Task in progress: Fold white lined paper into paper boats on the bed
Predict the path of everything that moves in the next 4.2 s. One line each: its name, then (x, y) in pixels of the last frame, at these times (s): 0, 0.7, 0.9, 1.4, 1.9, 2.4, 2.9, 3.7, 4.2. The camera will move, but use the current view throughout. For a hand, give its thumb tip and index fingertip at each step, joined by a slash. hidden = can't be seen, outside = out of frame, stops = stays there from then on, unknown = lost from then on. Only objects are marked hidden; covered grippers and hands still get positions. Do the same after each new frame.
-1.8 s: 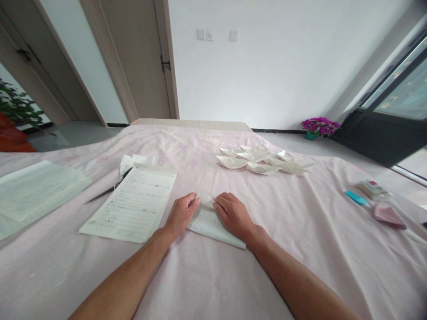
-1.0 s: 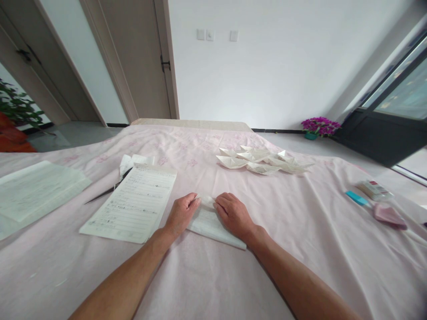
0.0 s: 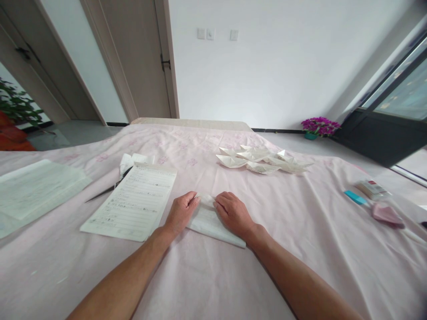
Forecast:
folded white lined paper: (210, 221) (206, 211) (205, 209) (207, 206) (209, 207) (211, 207) (212, 208) stops
left hand: (199, 198)/(193, 207) (189, 192)/(187, 201) (189, 192)/(186, 200) (185, 191)/(182, 199) (186, 194)/(184, 201) (187, 193)/(184, 180) (189, 193)/(188, 185) (188, 192)/(188, 191) (189, 193)/(187, 192)
right hand: (216, 203)/(217, 210) (222, 201)/(223, 205) (225, 199)/(225, 201) (231, 195)/(228, 196) (233, 192)/(231, 193) (233, 191)/(232, 192) (233, 192)/(234, 193) (237, 189)/(238, 193) (237, 189)/(238, 187)

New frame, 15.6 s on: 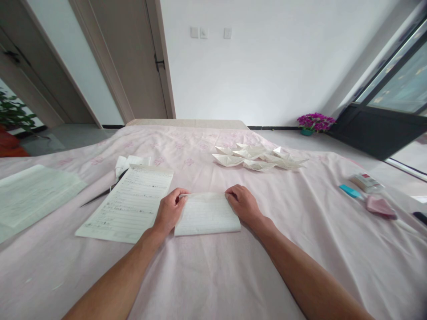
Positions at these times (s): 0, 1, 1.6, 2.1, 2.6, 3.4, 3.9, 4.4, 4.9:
folded white lined paper: (207, 213) (208, 215) (208, 215) (208, 215) (206, 214) (208, 210) (208, 209) (209, 209) (208, 185)
left hand: (185, 197)/(188, 195) (187, 199)/(190, 198) (187, 199)/(190, 198) (188, 200)/(191, 198) (186, 197)/(188, 196) (185, 193)/(186, 193) (185, 193)/(185, 189) (186, 192)/(185, 193) (177, 182)/(177, 182)
right hand: (229, 194)/(227, 197) (229, 196)/(226, 198) (229, 196)/(226, 198) (229, 196)/(226, 197) (229, 195)/(226, 198) (230, 191)/(230, 194) (231, 189)/(235, 198) (232, 188)/(235, 196) (239, 182)/(237, 181)

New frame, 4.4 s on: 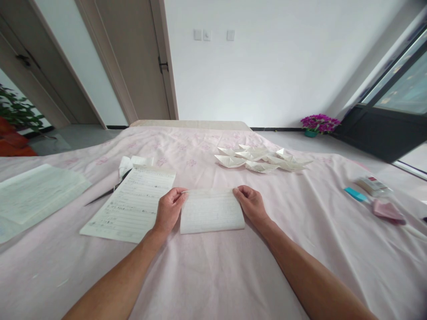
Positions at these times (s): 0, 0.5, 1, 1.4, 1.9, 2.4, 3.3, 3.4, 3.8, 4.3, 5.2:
folded white lined paper: (211, 211) (210, 186) (203, 197) (206, 198) (207, 199) (201, 198) (206, 200) (204, 201) (200, 201) (201, 193) (201, 192)
left hand: (188, 193)/(188, 193) (180, 183)/(179, 182) (169, 205)/(176, 212) (194, 198)/(204, 194) (207, 206)/(208, 190) (209, 214)/(208, 191) (201, 219)/(207, 208) (204, 219)/(211, 206) (196, 214)/(209, 205) (198, 211)/(203, 203) (201, 210)/(207, 206)
right hand: (235, 190)/(237, 198) (242, 184)/(240, 183) (236, 207)/(228, 210) (235, 208)/(227, 209) (237, 206)/(228, 210) (197, 199)/(198, 184) (223, 188)/(224, 185) (223, 190)/(223, 189) (230, 204)/(223, 201) (227, 210)/(214, 203) (221, 209)/(216, 211)

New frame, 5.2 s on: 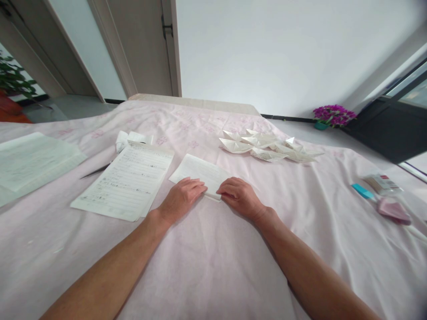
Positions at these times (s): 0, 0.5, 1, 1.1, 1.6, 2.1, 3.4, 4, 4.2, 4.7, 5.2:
left hand: (202, 193)/(207, 190) (205, 198)/(209, 190) (205, 196)/(210, 190) (205, 196)/(210, 190) (205, 197)/(210, 191) (205, 195)/(210, 189) (207, 193)/(206, 188) (211, 187)/(208, 172) (212, 188)/(210, 172) (209, 188)/(212, 172) (209, 187)/(209, 172)
right hand: (222, 193)/(217, 195) (223, 195)/(218, 197) (222, 198)/(214, 198) (221, 198)/(215, 200) (223, 197)/(218, 201) (223, 199)/(218, 201) (226, 199)/(219, 203) (224, 196)/(221, 201) (224, 196)/(217, 200) (193, 171)/(190, 161) (214, 178)/(213, 165)

